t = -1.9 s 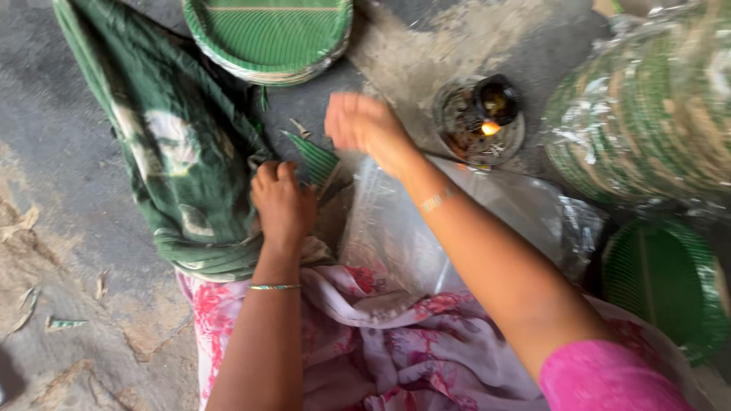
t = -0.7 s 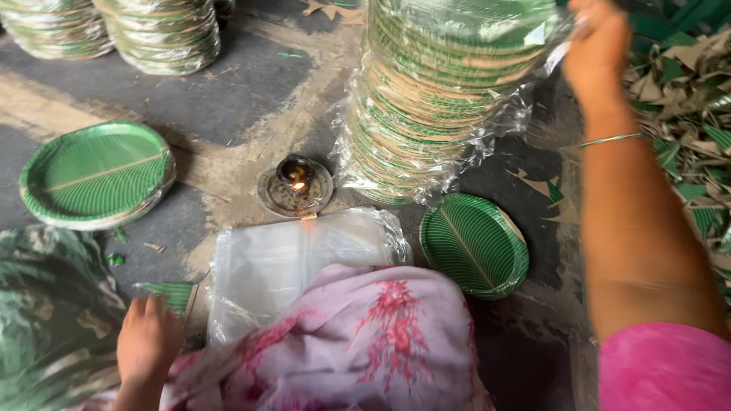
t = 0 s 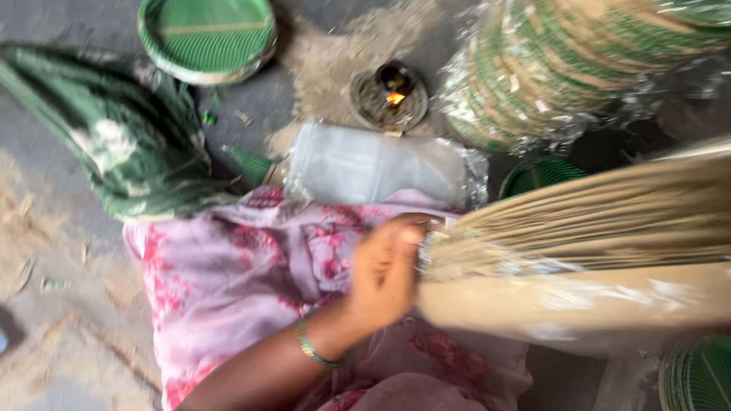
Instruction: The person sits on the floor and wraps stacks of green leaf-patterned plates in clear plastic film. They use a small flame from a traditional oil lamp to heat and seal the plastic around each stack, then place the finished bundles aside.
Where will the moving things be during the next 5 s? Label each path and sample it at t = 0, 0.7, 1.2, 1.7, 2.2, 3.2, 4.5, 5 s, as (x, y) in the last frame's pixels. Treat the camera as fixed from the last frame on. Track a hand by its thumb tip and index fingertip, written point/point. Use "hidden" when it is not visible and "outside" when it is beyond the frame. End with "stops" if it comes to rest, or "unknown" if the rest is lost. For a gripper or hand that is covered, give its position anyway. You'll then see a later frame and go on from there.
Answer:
plastic-wrapped bundle of green plates: (583, 257) (311, 146) (310, 158) (305, 154) (346, 187) (347, 185) (349, 201) (355, 189)
left hand: (411, 236)/(422, 220) (234, 209)/(212, 199) (279, 197)/(278, 206) (271, 201)/(274, 210) (217, 109)/(210, 102) (306, 107)/(300, 111) (281, 109)/(288, 125) (308, 199)/(292, 197)
right hand: (714, 92)/(699, 62) (403, 199)/(415, 168) (358, 195)/(366, 208) (379, 178)/(377, 183) (385, 129)/(388, 132) (397, 123)/(400, 120) (346, 134)/(345, 134) (396, 123)/(394, 125)

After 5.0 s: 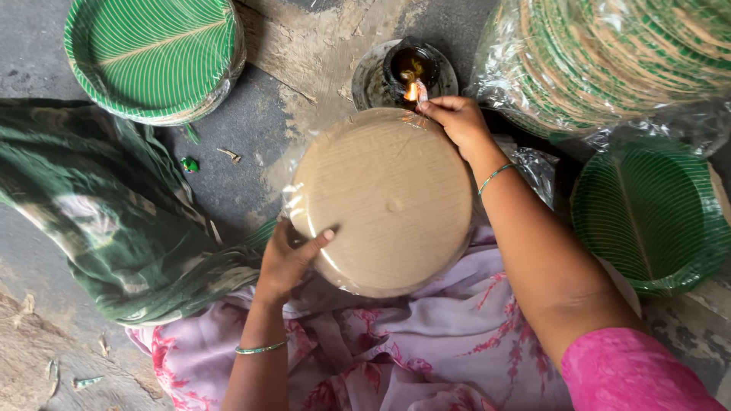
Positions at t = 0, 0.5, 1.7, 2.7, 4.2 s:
plastic-wrapped bundle of green plates: (383, 202) (343, 216) (343, 310) (371, 199) (394, 212)
left hand: (329, 237)/(311, 227) (291, 230)/(267, 201) (169, 280)/(151, 273) (278, 149)/(276, 159) (332, 233)/(319, 223)
right hand: (423, 106)/(420, 107) (414, 138)/(411, 129) (503, 159)/(502, 159) (425, 110)/(432, 104) (431, 110)/(428, 111)

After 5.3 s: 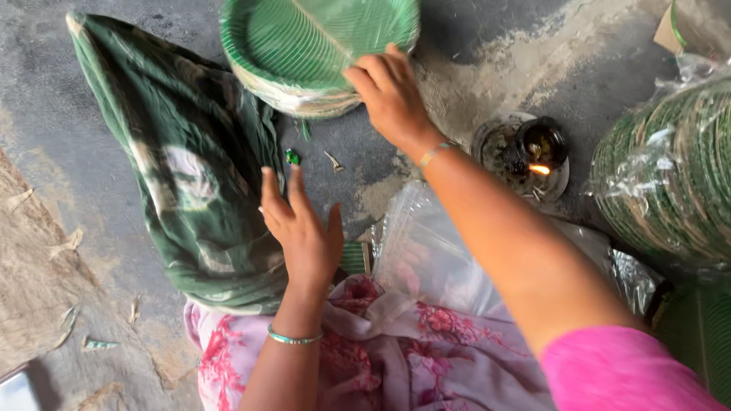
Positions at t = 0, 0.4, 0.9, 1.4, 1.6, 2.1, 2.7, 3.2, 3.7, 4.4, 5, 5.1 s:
plastic-wrapped bundle of green plates: (318, 37) (305, 58) stops
plastic-wrapped bundle of green plates: hidden outside outside outside outside (550, 326) (397, 211) (397, 208) (451, 340) (409, 275) (420, 246) (417, 247)
left hand: (336, 202)/(291, 162) (348, 219)/(325, 186) (442, 265)/(444, 233) (500, 315)/(507, 287) outside/(662, 342) (450, 378)/(453, 359) (329, 293)/(302, 286) (362, 278)/(359, 289) outside/(301, 384) (348, 193)/(344, 194) (400, 161)/(390, 159) (395, 161)/(387, 159)
right hand: (364, 86)/(348, 77) (459, 155)/(454, 144) outside unknown

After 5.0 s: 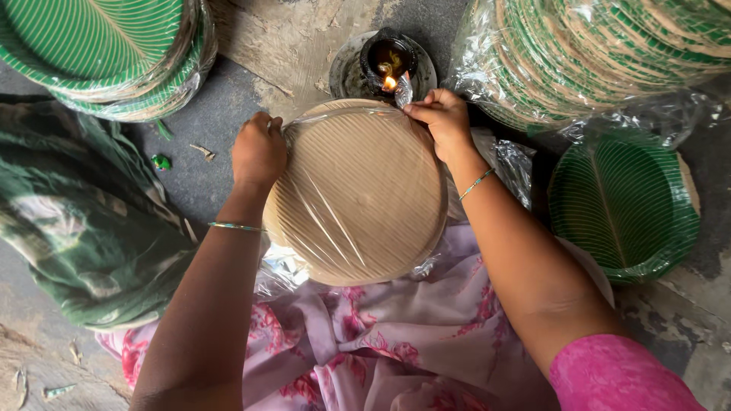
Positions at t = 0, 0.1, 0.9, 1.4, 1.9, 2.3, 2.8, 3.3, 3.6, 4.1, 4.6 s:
plastic-wrapped bundle of green plates: (355, 192) (354, 192) (309, 259) (356, 289) (347, 285) (347, 244) (367, 213) (366, 219) (383, 257) (403, 290) (427, 279)
left hand: (276, 120)/(270, 121) (273, 121)/(268, 122) (203, 175)/(210, 182) (355, 155)/(369, 156) (301, 122)/(315, 123) (314, 179)/(302, 169) (356, 113)/(351, 120) (344, 119)/(343, 127) (350, 175)/(347, 175) (347, 232)/(323, 199) (404, 336)/(373, 237)
right hand: (408, 104)/(423, 99) (404, 103)/(420, 98) (357, 265)/(332, 208) (390, 161)/(394, 143) (358, 172)/(357, 172) (385, 125)/(381, 126) (394, 102)/(391, 105) (388, 108)/(386, 113) (419, 173)/(423, 168) (369, 238)/(362, 214) (468, 150)/(435, 157)

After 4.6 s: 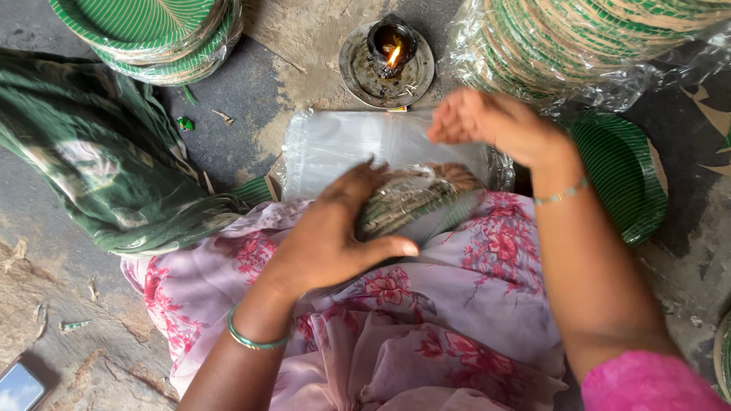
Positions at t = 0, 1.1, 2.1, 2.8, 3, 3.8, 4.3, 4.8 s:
plastic-wrapped bundle of green plates: (417, 205) (358, 158) (332, 250) (328, 199) (310, 172) (316, 164) (292, 32) (328, 154)
left hand: (395, 250)/(374, 172) (278, 146)/(281, 163) (255, 226)/(248, 208) (248, 210)/(242, 195) (230, 172)/(235, 174) (250, 235)/(246, 225) (171, 147)/(157, 113) (221, 98)/(223, 98)
right hand: (456, 109)/(429, 121) (420, 130)/(421, 130) (479, 133)/(416, 117) (426, 249)/(451, 190) (386, 191)/(394, 152) (416, 197)/(418, 193) (400, 124)/(401, 133) (400, 81)/(397, 78)

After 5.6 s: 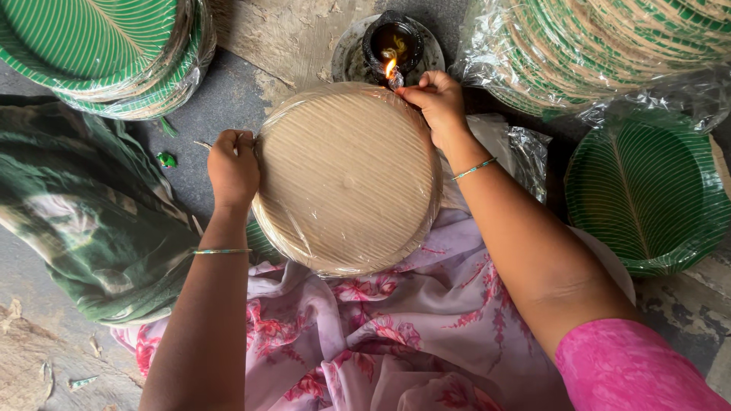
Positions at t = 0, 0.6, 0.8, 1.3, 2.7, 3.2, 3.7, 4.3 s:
plastic-wrapped bundle of green plates: (346, 179) (321, 213) (361, 251) (388, 201) hidden hidden hidden hidden
left hand: (246, 130)/(249, 135) (218, 133)/(223, 138) (322, 161)/(316, 161) (313, 249)/(304, 228) (187, 212)/(111, 202) (225, 189)/(182, 185) (211, 176)/(196, 168) (280, 224)/(201, 185)
right hand: (404, 89)/(420, 85) (374, 172)/(360, 142) (355, 179)/(351, 164) (422, 92)/(417, 96) unknown

